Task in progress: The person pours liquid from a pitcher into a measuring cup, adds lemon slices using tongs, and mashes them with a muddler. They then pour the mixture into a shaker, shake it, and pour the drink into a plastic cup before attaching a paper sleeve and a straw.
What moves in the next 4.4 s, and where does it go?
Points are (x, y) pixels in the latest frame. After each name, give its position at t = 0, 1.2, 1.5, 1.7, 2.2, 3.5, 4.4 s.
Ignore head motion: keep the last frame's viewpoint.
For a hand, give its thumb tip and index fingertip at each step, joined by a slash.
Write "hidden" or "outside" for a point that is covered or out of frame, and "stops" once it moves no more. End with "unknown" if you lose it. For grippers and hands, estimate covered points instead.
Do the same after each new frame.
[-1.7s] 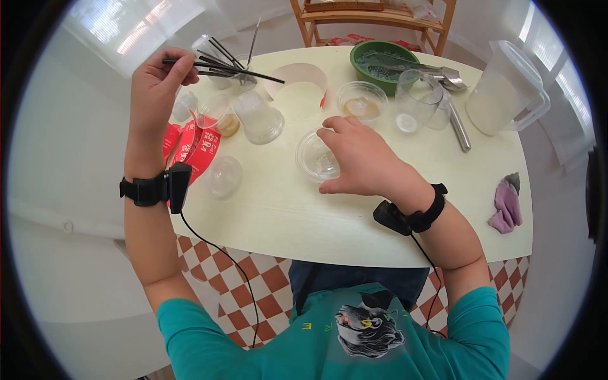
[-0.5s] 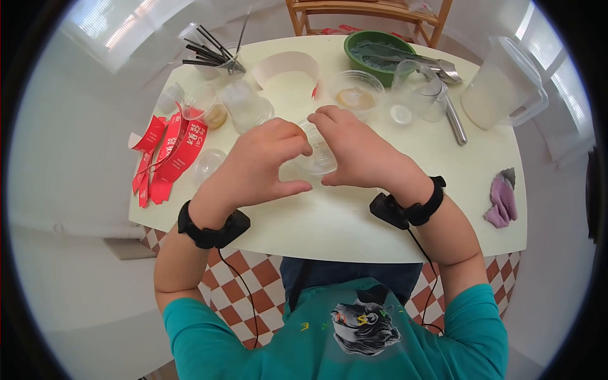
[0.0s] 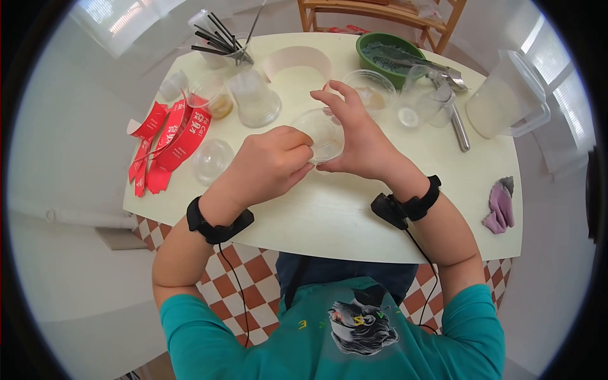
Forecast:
clear plastic cup: (319, 140) (313, 145) (312, 145) (313, 144) (323, 143) (371, 73) (281, 30)
clear plastic cup lid: (316, 136) (210, 124) (211, 157) (217, 160) stops
red and white paper sleeve: (298, 56) (298, 56) (298, 56) (298, 56) (298, 56) (296, 75) (291, 83)
left hand: (306, 168)/(303, 160) (191, 142)/(190, 140) (203, 169)/(197, 166) (216, 180)/(208, 171) (294, 142)/(295, 137) (309, 118)/(308, 119) (306, 123)/(307, 123)
right hand: (322, 165)/(313, 95) (319, 174)/(306, 97) (320, 174)/(305, 108) (320, 174)/(307, 108) (314, 179)/(326, 102) (376, 85)/(345, 58) (278, 44)/(235, 40)

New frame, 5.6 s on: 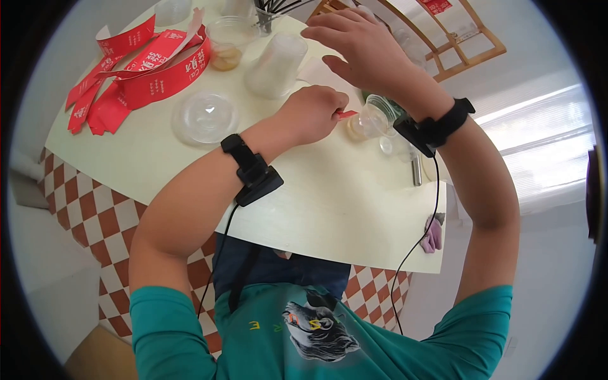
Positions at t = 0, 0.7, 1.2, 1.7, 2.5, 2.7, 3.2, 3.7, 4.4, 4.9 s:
red and white paper sleeve: (321, 74) outside (156, 20) (167, 23) (186, 13) stops
translucent plastic pitcher: (467, 162) (467, 162) (467, 162) (467, 162) (467, 162) (467, 162) (457, 158) (457, 158) (456, 184) (451, 215)
white pitcher lid: (486, 153) (486, 153) (486, 153) (486, 153) (486, 153) (486, 153) (485, 154) (485, 151) (485, 178) (483, 213)
left hand: (334, 114)/(332, 112) outside (116, 35)/(117, 36) (112, 50)/(116, 47) (296, 82)/(293, 84) (340, 119)/(341, 121) (344, 131)/(348, 130) (344, 130)/(347, 129) (349, 133)/(348, 135) (353, 141)/(349, 142)
right hand: (322, 52)/(310, 34) (410, 138)/(426, 110) (407, 183)/(419, 161) (405, 185)/(416, 165) (415, 181)/(424, 167) (449, 174)/(462, 167) (485, 164)/(477, 161) (493, 162)/(483, 153) (495, 193)/(484, 182) (494, 230)/(485, 211)

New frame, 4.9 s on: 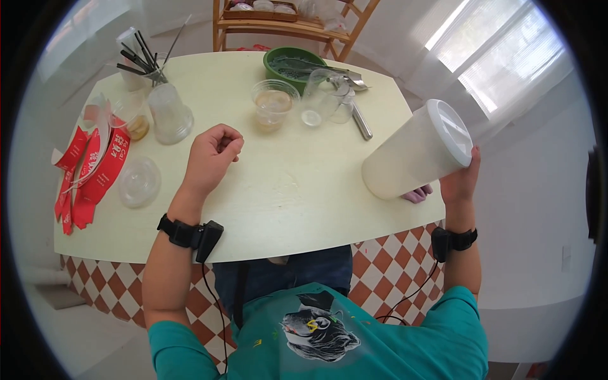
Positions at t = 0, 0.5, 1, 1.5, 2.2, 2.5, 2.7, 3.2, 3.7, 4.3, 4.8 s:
translucent plastic pitcher: (414, 153) (377, 154) (323, 154) (325, 154) (324, 152) (324, 150) (325, 143) (327, 138) (324, 141) stops
white pitcher lid: (449, 133) (412, 128) (345, 114) (341, 112) (336, 113) (331, 112) (374, 57) (401, 111) (389, 117) hidden hidden
metal scoop: (353, 80) (353, 80) (353, 80) (353, 80) (353, 80) (353, 80) (353, 80) (353, 80) (353, 80) (353, 80) (339, 79)
left hand: (241, 140)/(241, 143) (246, 147)/(244, 147) (318, 183)/(291, 90) (320, 193)/(292, 91) (321, 193)/(290, 93) (320, 193)/(290, 95) (318, 192)/(290, 96) (315, 195)/(284, 102) unknown
right hand: (475, 146)/(455, 130) (448, 137)/(417, 118) (399, 121)/(362, 109) (411, 147)/(411, 111) (343, 119)/(333, 97) (346, 114)/(333, 93) (384, 48)/(368, 28) (400, 102)/(401, 97) (392, 118)/(395, 114) (378, 102)/(378, 93) (349, 84)/(344, 80)

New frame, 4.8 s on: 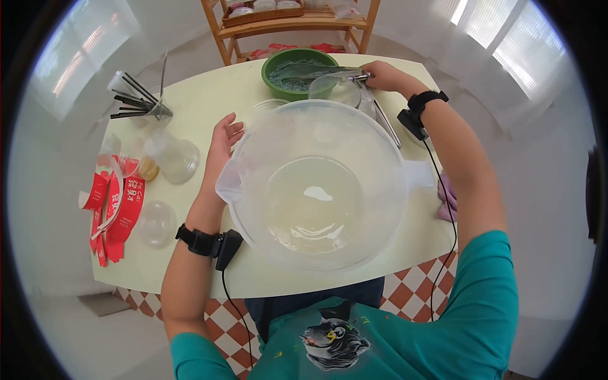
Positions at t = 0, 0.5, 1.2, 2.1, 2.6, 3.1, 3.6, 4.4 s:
metal scoop: (357, 76) (357, 78) (418, 69) outside (293, 40) (320, 97) (345, 106) (328, 92)
clear plastic cup: (270, 110) (267, 119) (249, 113) (204, 78) (236, 79) (252, 98) (255, 108) hidden
left hand: (257, 146)/(234, 115) (279, 138)/(264, 109) (260, 137)/(242, 102) (209, 136)/(204, 36) (232, 157)/(228, 32) (230, 163)/(231, 40) (213, 150)/(236, 46) unknown
right hand: (368, 82)/(362, 77) (367, 85)/(369, 81) (426, 62)/(428, 63) unknown

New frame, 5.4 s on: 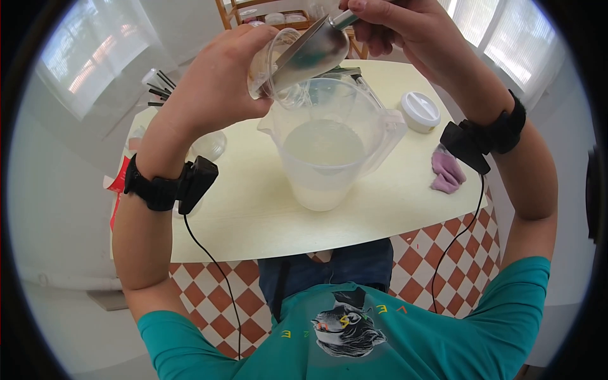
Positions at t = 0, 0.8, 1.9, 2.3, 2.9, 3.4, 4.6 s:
white pitcher lid: (420, 111) (420, 111) (420, 111) (420, 111) (420, 111) (420, 111) (411, 102)
metal scoop: (317, 49) (314, 48) (309, 34) (319, 14) (402, 48) (387, 79) (372, 76)
clear plastic cup: (281, 68) (278, 69) (250, 56) (253, 72) (257, 79) (261, 80) (291, 62)
left hand: (263, 89)/(274, 37) (262, 90)/(271, 38) (255, 88)/(257, 41) (265, 88)/(255, 55) (263, 96)/(254, 64) (267, 100)/(257, 72) (282, 74)/(289, 50)
right hand: (349, 1)/(344, 6) outside/(338, 4) outside outside (416, 39)/(410, 38) (395, 78)/(393, 75) (413, 104)/(419, 96)

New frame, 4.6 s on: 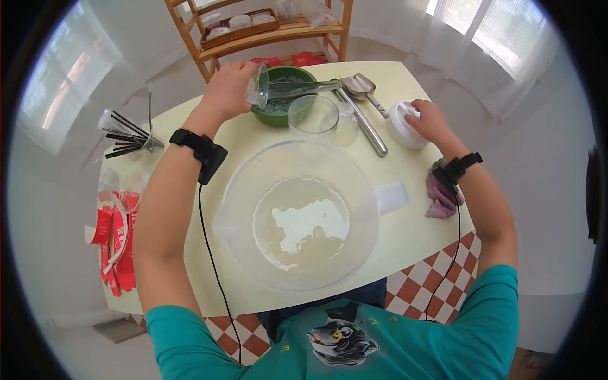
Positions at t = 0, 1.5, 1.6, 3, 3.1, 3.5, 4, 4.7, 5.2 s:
translucent plastic pitcher: (300, 218) (300, 218) (300, 218) (316, 212) (325, 208) (392, 187) (432, 142) (429, 93) (418, 99)
white pitcher lid: (408, 124) (166, 376) (167, 353) (306, 211) (318, 204) (423, 160) (464, 108) (451, 61) (442, 59)
clear plastic cup: (255, 86) (215, 135) (209, 157) (164, 183) stops
left hand: (248, 99)/(252, 67) (231, 153)/(207, 125) (229, 169)/(204, 142) (159, 187)/(170, 170) (159, 187)/(172, 168) (126, 210)/(120, 203) (133, 210)/(130, 206) (124, 203)/(120, 199) (122, 197)/(122, 194)
right hand: (407, 116)/(412, 105) (306, 156)/(262, 126) (291, 176)/(249, 155) (395, 198)/(377, 186) (399, 198)/(383, 184) (471, 181)/(457, 175) (493, 140)/(488, 151) (472, 87)/(470, 92) (439, 81)/(442, 63)

